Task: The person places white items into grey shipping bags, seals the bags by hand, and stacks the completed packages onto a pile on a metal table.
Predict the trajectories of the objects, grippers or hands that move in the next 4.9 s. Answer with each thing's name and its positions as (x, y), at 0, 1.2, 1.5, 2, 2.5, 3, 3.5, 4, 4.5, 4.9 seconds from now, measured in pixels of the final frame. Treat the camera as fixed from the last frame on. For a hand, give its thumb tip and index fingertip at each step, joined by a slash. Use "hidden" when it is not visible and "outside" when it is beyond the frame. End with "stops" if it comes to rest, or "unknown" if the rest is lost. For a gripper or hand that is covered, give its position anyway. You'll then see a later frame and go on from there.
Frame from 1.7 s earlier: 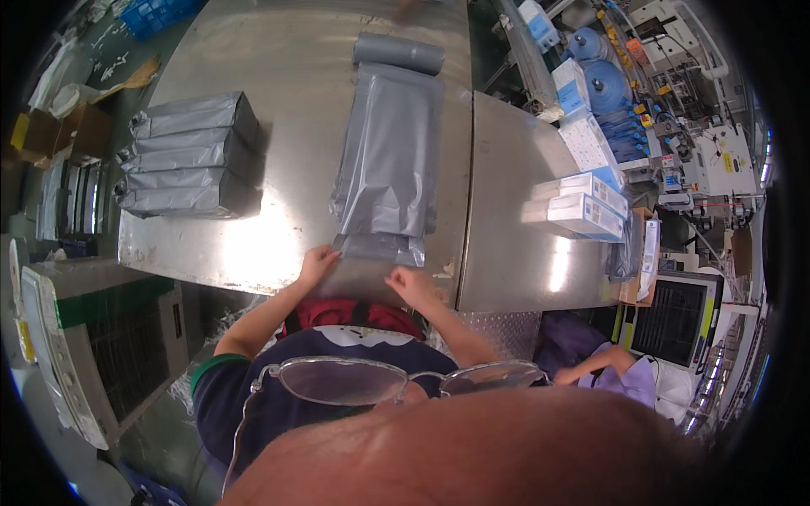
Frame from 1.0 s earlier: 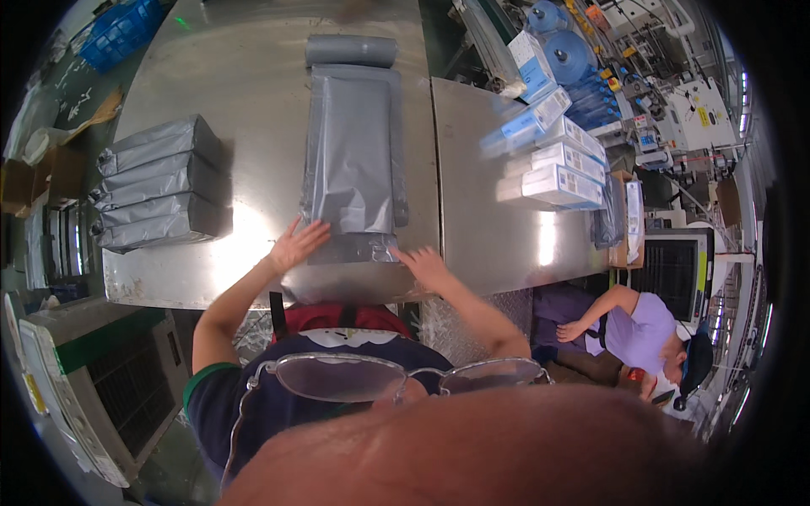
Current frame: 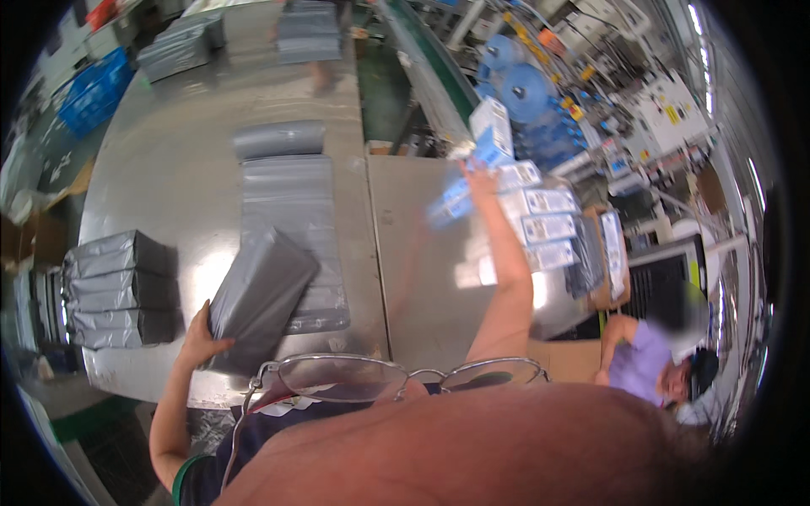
grey shipping bag: (262, 301) (130, 373) stops
grey shipping bag: (291, 215) (298, 236) (297, 227) (297, 275) (290, 291) (294, 292) (287, 259) (291, 268) (132, 307) (119, 309)
white and blue tissue pack: (494, 185) (316, 370) (312, 364) (312, 364) hidden hidden hidden hidden hidden hidden
white and blue tissue pack: (491, 129) (491, 129) (491, 129) (491, 129) (491, 129) (491, 129) (491, 129) (491, 129) (491, 129) (496, 189)
left hand: (228, 346)/(203, 304) (287, 303)/(288, 297) (286, 285)/(284, 281) (276, 358)/(274, 356) (276, 373)/(273, 374) (270, 384)/(273, 377) (258, 329)/(257, 334) (248, 298)/(236, 283) (87, 312)/(88, 286) (160, 319)/(154, 296)
right hand: (464, 186)/(453, 165) (342, 296)/(344, 298) (323, 279)/(327, 253) (351, 341)/(350, 334) (338, 388)/(344, 382) (374, 402)/(370, 397) (360, 326)/(359, 325) (310, 326)/(316, 291) (343, 321)/(340, 294) (488, 195)/(526, 187)

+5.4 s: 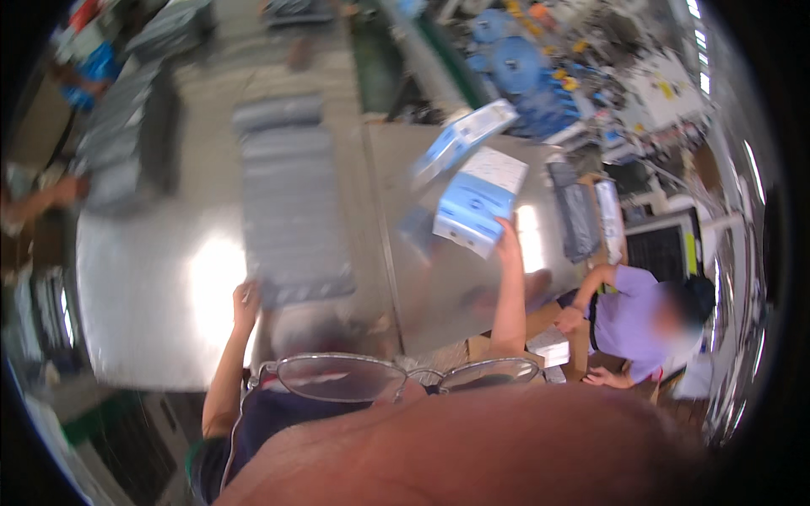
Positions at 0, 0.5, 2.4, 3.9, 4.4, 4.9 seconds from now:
grey shipping bag: (294, 215) (294, 215) (292, 246) (283, 228) (140, 273) (134, 276)
grey shipping bag: hidden hidden hidden (322, 183) (322, 183) (306, 198)
white and blue tissue pack: (481, 200) (313, 314) hidden hidden hidden hidden
white and blue tissue pack: hidden hidden (472, 167) (491, 161) (433, 198) (329, 318)
left hand: (264, 291)/(262, 282) (294, 297)/(300, 270) (276, 334)/(280, 337) (247, 267)/(223, 232) (137, 273)/(137, 252) (288, 273)/(289, 265)
right hand: (495, 221)/(509, 212) (367, 269)/(347, 264) (298, 334)/(302, 328) (421, 160)/(434, 131) (450, 189)/(469, 154) (343, 263)/(351, 241)

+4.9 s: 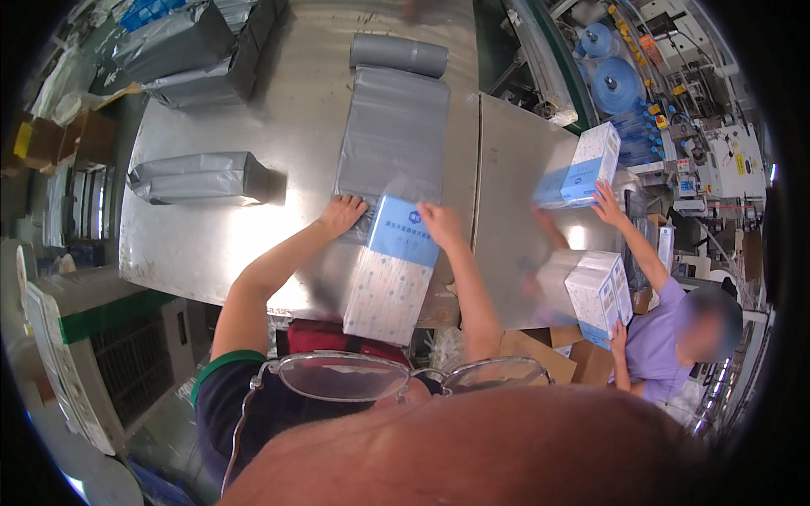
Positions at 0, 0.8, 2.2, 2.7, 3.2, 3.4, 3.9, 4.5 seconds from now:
grey shipping bag: (196, 178) (196, 178) (196, 178) (196, 178) (196, 178) (196, 178) (186, 154) (181, 98)
grey shipping bag: (395, 145) (409, 149) (388, 193) (386, 169) (340, 210) (242, 245) (176, 196) (173, 129)
left hand: (356, 215)/(360, 208) (363, 196)/(358, 188) (327, 275)/(344, 261) (340, 210)/(341, 225) (324, 233)/(305, 187) (210, 254)/(213, 212) (190, 210)/(195, 173) (160, 155)/(159, 128)
right hand: (419, 217)/(430, 198) (442, 212)/(457, 200) (452, 343)/(446, 331) (432, 227)/(433, 235) (392, 251)/(418, 211) (329, 249)/(342, 187) (238, 220)/(257, 158) (546, 209)/(575, 203)

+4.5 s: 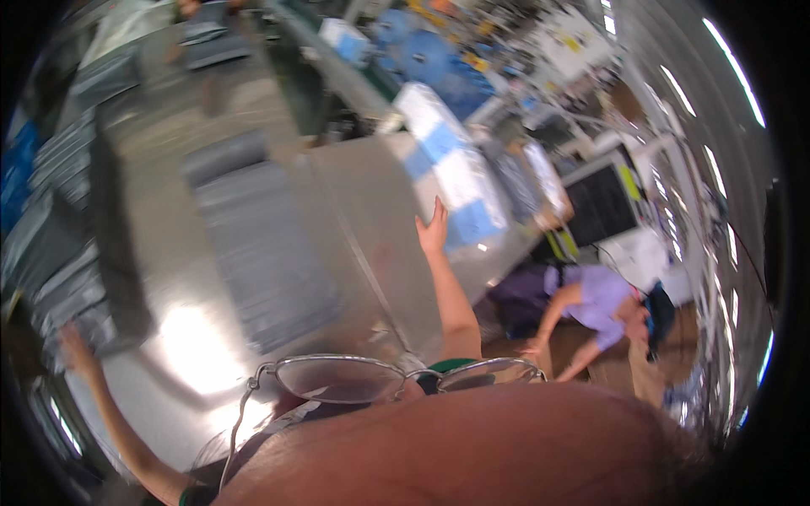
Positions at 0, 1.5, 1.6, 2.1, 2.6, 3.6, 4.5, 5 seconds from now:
grey shipping bag: (268, 257) (259, 252) (258, 245) (259, 243) (279, 296) (273, 285) (191, 280) (49, 256)
left hand: (80, 354)/(65, 328) (262, 313)/(262, 302) (260, 302)/(257, 297) (251, 313)/(246, 312) (283, 379)/(279, 386) (267, 368)/(269, 357) (168, 320)/(137, 268) (12, 284)/(13, 261)
right hand: (417, 217)/(439, 196) (296, 323)/(291, 314) (290, 297)/(285, 285) (317, 283)/(315, 279) (358, 358)/(359, 353) (351, 332)/(342, 327) (292, 332)/(285, 292) (356, 289)/(357, 263)

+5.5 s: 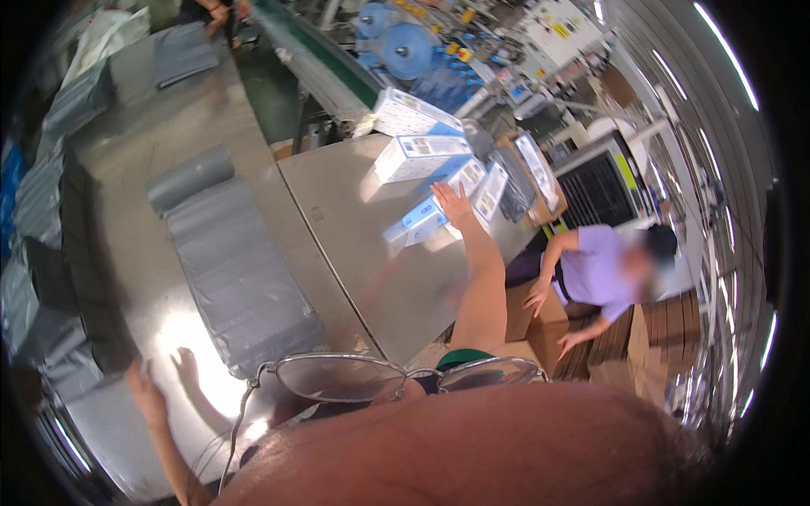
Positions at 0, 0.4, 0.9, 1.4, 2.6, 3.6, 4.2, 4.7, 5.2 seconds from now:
grey shipping bag: (243, 276) (239, 277) (237, 253) (239, 263) (258, 305) (245, 295) (53, 352) (49, 372) (48, 376)
white and blue tissue pack: (440, 202) (344, 262) (313, 378) (300, 378) hidden hidden hidden hidden hidden
left hand: (147, 384)/(143, 363) (232, 358)/(230, 347) (251, 326)/(249, 319) (233, 339)/(230, 336) (267, 409)/(264, 402) (234, 319)/(241, 320) unknown
right hand: (450, 206)/(433, 185) (386, 244)/(364, 204) (314, 308)/(308, 300) (300, 303)/(297, 288) (384, 386)/(375, 378) (295, 329)/(289, 300) (61, 211)/(63, 186) (29, 272)/(28, 240) (31, 256)/(30, 240)

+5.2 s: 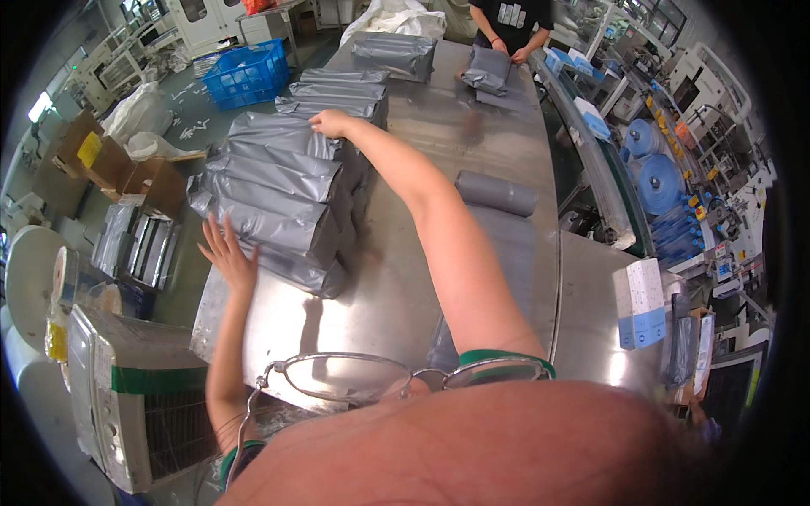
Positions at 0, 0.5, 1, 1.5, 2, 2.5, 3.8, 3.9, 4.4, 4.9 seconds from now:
grey shipping bag: (285, 132) (281, 139) (269, 145) (301, 139) (301, 139) (301, 139) hidden hidden hidden hidden
grey shipping bag: (291, 271) (277, 260) (261, 262) (274, 257) stops
grey shipping bag: (506, 259) (506, 259) (506, 259) (506, 259) (506, 259) (506, 259) (486, 280) (484, 278) (487, 280) (494, 282)
white and blue tissue pack: hidden hidden (636, 226) (636, 226) (636, 226) (637, 241) (480, 395) stops
left hand: (250, 241)/(225, 216) (279, 258)/(264, 257) (289, 264)/(268, 266) (269, 285)/(251, 280) (387, 354)/(380, 339) (354, 365)/(342, 345) (440, 334)/(435, 332) (443, 337)/(441, 330) (464, 337)/(462, 333) (457, 325)/(454, 322)
right hand: (308, 133)/(310, 122) (302, 146)/(308, 134) (292, 141)/(293, 137) (405, 178)/(415, 146) (616, 304)/(633, 300) (622, 251)/(647, 247) (492, 335)/(497, 324) (495, 333)/(502, 320) (506, 326)/(519, 301) (520, 334)/(526, 325)

